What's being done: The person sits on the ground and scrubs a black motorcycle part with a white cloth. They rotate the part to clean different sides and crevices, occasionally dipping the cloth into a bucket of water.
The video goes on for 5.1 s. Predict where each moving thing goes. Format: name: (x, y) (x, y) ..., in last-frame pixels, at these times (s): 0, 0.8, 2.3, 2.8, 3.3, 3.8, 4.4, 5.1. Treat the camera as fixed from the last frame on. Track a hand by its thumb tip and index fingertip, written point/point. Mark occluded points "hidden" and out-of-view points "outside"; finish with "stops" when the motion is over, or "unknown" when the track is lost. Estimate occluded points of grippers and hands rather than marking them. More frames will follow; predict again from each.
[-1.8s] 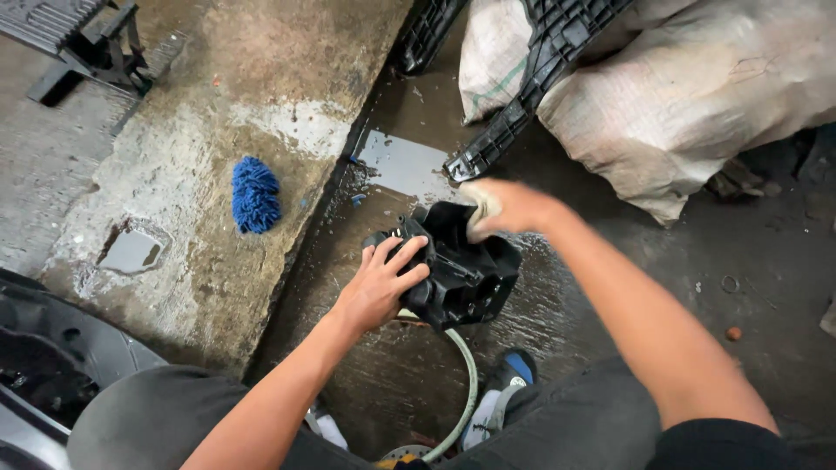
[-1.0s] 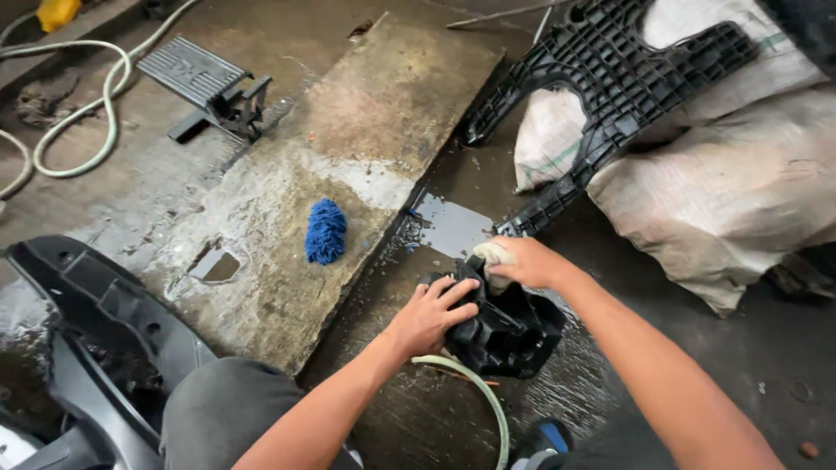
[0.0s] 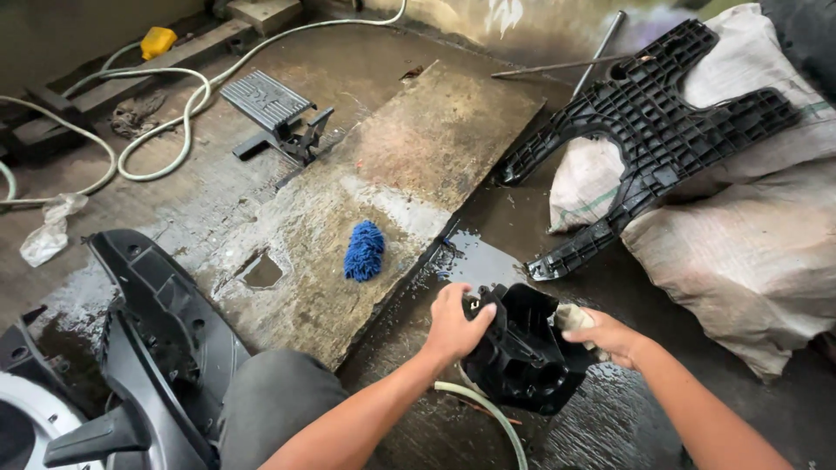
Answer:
black plastic motorcycle airbox: (525, 350) (522, 316) (502, 262) (493, 262) (485, 265) (500, 287) (523, 287) (529, 278)
white cloth: (575, 322) (598, 283) (584, 293) (584, 284) (508, 336) (554, 291) (603, 277) (583, 269)
left hand: (494, 309)/(472, 290) (475, 277)/(450, 269) (500, 312)/(461, 232) (504, 323)/(490, 283) (504, 299)/(497, 287) (520, 317)/(519, 306) (510, 348)/(493, 295) (529, 333)/(519, 307)
right hand: (557, 336)/(562, 320) (596, 316)/(587, 279) (592, 307)/(577, 269) (580, 303)/(576, 251) (517, 346)/(499, 322) (562, 315)/(542, 271) (605, 290)/(601, 245) (577, 299)/(568, 257)

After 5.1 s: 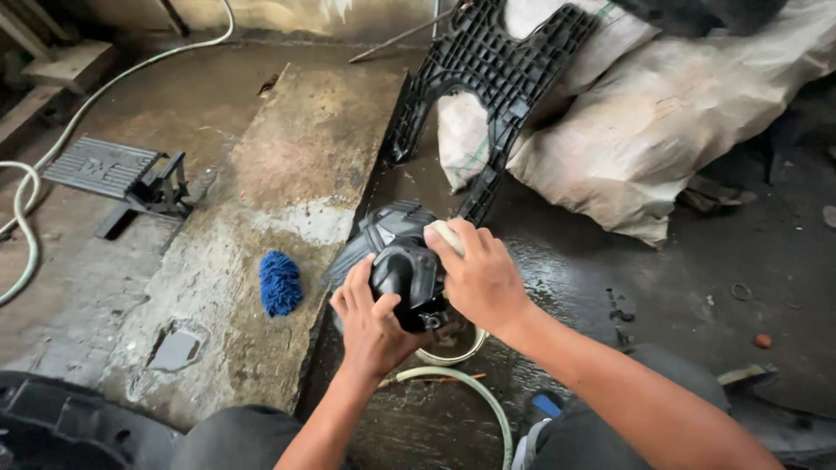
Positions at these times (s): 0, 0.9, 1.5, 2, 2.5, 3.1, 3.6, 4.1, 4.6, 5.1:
black plastic motorcycle airbox: (402, 265) (407, 270) (419, 278) (419, 290) (418, 287) (401, 282) (397, 290) (398, 300) (405, 308) (396, 307)
white cloth: (445, 236) (474, 285) (469, 264) (453, 273) (465, 296) (464, 280) (457, 270) (453, 293) (451, 296) (434, 309)
left hand: (427, 314)/(397, 298) (429, 321)/(385, 293) (427, 337)/(418, 336) (432, 328)/(432, 341) (431, 328)/(434, 339) (415, 335)/(411, 316) (421, 350)/(417, 311) (426, 338)/(436, 327) (410, 372)/(410, 310) (378, 284)/(366, 315)
right hand: (453, 266)/(427, 231) (476, 290)/(455, 286) (485, 273)/(467, 279) (458, 272)/(448, 279) (463, 292)/(437, 293) (472, 286)/(445, 270) (473, 290)/(441, 270) (453, 309)/(436, 267) (441, 324)/(434, 276) (426, 332)/(418, 290)

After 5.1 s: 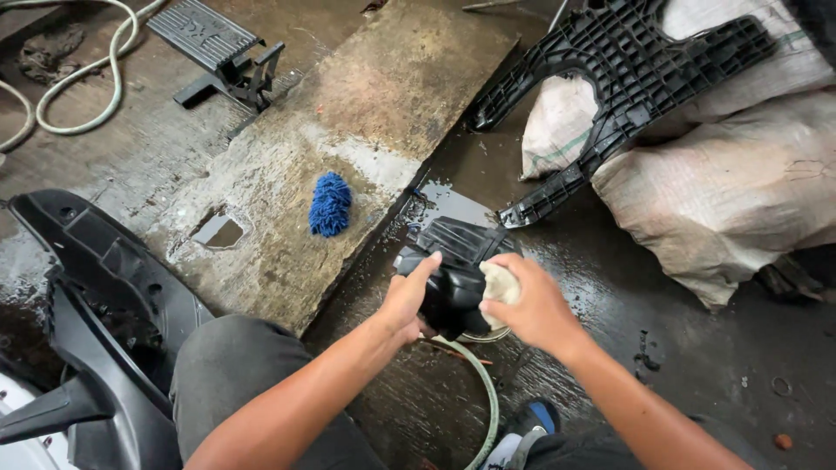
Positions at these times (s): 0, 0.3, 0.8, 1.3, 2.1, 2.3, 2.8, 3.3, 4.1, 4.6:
black plastic motorcycle airbox: (457, 274) (451, 264) (442, 250) (446, 261) (452, 293) (450, 295) (447, 263) (452, 264) (453, 229) (456, 223)
white cloth: (498, 290) (481, 306) (495, 250) (473, 257) (476, 253) (478, 258) (481, 278) (496, 241) (502, 250) (521, 255)
left hand: (450, 246)/(418, 271) (427, 264)/(425, 266) (448, 255)/(410, 218) (454, 267)/(422, 230) (467, 298)/(442, 252) (468, 292)/(442, 252) (466, 294)/(443, 243) (469, 306)/(458, 250) (470, 287)/(457, 244) (467, 290)/(458, 249)
right hand: (482, 310)/(487, 265) (477, 325)/(470, 283) (497, 274)/(486, 237) (480, 274)/(458, 258) (475, 268)/(454, 254) (474, 273)/(464, 263) (488, 293)/(457, 274) (508, 251)/(475, 239) (501, 264)/(494, 234) (516, 248)/(503, 226)

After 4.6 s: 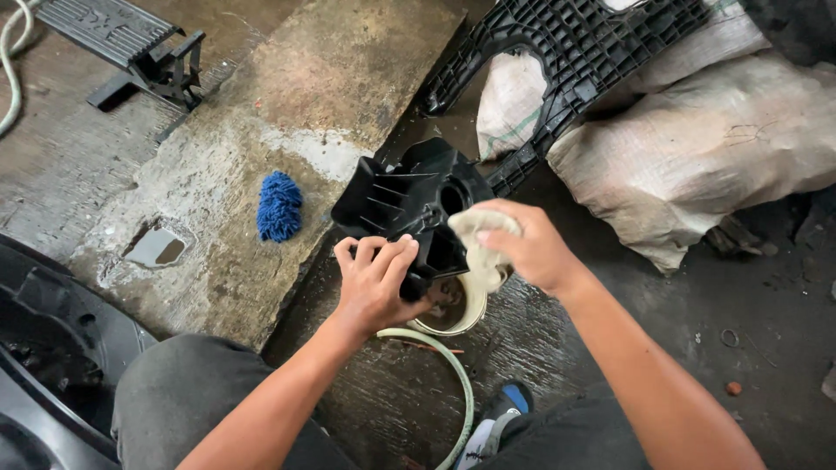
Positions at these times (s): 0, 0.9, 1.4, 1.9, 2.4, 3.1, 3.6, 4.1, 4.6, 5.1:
black plastic motorcycle airbox: (413, 215) (417, 213) (422, 219) (415, 218) (428, 238) (437, 255) (442, 255) (430, 250) (415, 237) (416, 253)
white cloth: (482, 243) (482, 238) (494, 224) (492, 265) (489, 218) (520, 234) (490, 213) (503, 217) (471, 240) (461, 235)
left hand: (431, 283)/(417, 243) (433, 276)/(414, 239) (425, 273)/(399, 231) (418, 278)/(395, 237) (433, 294)/(420, 259) (434, 312)/(426, 273) (428, 301)/(416, 255) (417, 280)/(391, 245) (414, 278)/(395, 235) (390, 243)/(366, 227)
right hand: (476, 236)/(461, 214) (475, 250)/(467, 223) (499, 240)/(482, 220) (495, 269)/(473, 257) (505, 226)/(484, 220) (517, 236)/(504, 205) (502, 227)/(484, 206) (498, 233)/(494, 208) (473, 253)/(464, 231) (464, 257)/(445, 230)

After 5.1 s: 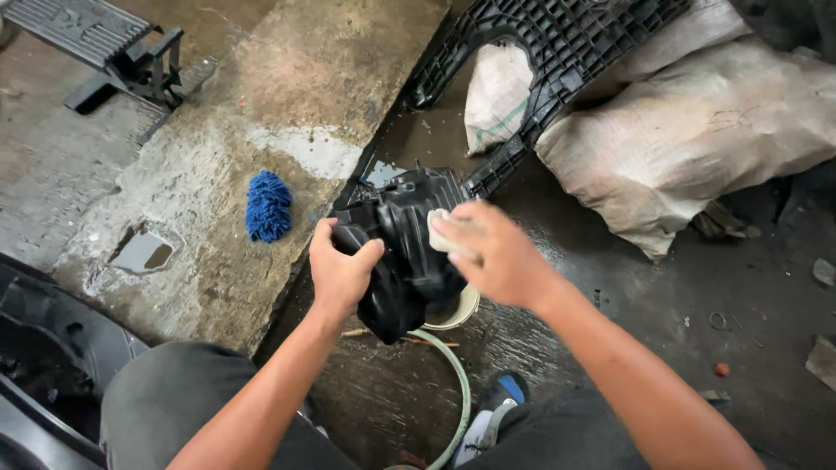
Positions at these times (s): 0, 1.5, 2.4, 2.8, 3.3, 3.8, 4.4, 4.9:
black plastic motorcycle airbox: (402, 251) (401, 236) (400, 247) (382, 226) (390, 238) (395, 228) (415, 259) (429, 278)
white cloth: (447, 232) (476, 214) (470, 248) (446, 238) (455, 272) (503, 209) (482, 228) (490, 242)
left hand: (376, 241)/(351, 226) (354, 237)/(341, 225) (354, 244)/(344, 228) (327, 229)/(323, 237) (353, 241)/(338, 238) (331, 221)/(345, 234) (364, 241)/(370, 245) (358, 235)/(393, 260)
right hand: (451, 255)/(431, 228) (486, 231)/(451, 208) (489, 258)/(459, 254) (455, 257)/(429, 231) (460, 274)/(448, 273) (504, 215)/(494, 174) (465, 230)/(468, 216) (469, 229)/(478, 223)

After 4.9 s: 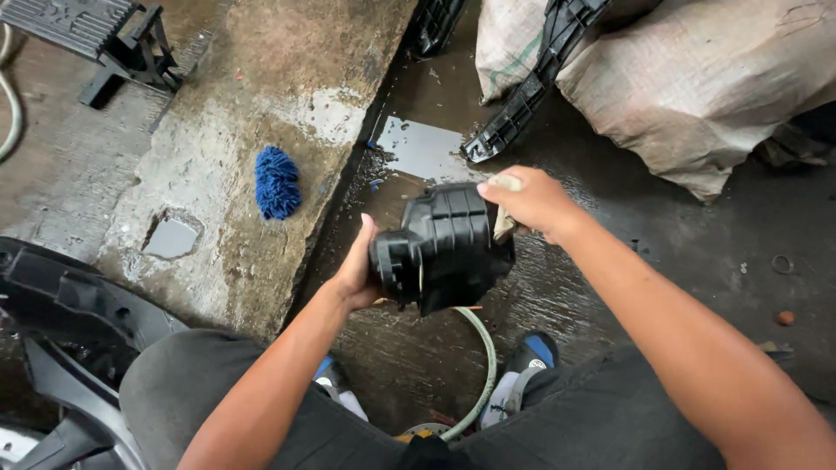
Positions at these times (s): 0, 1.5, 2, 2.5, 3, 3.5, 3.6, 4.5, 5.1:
black plastic motorcycle airbox: (441, 248) (458, 261) (451, 243) (437, 221) (448, 239) (434, 220) (443, 219) (424, 195) (428, 194)
white cloth: (504, 205) (516, 211) (531, 170) (457, 204) (437, 193) (446, 247) (445, 218) (450, 216) (445, 259)
left hand: (361, 211)/(404, 232) (429, 290)/(402, 237) (419, 269)/(389, 213) (417, 249)/(374, 210) (430, 263)/(388, 209) (412, 253)/(371, 202) (421, 253)/(376, 195) (412, 234)/(357, 188) (409, 233)/(350, 192)
right hand: (480, 193)/(490, 185) (510, 188)/(516, 193) (529, 153)/(533, 135) (465, 224)/(452, 211) (441, 211)/(417, 188) (455, 258)/(431, 247) (450, 229)/(426, 214) (467, 232)/(443, 218) (456, 274)/(428, 265)

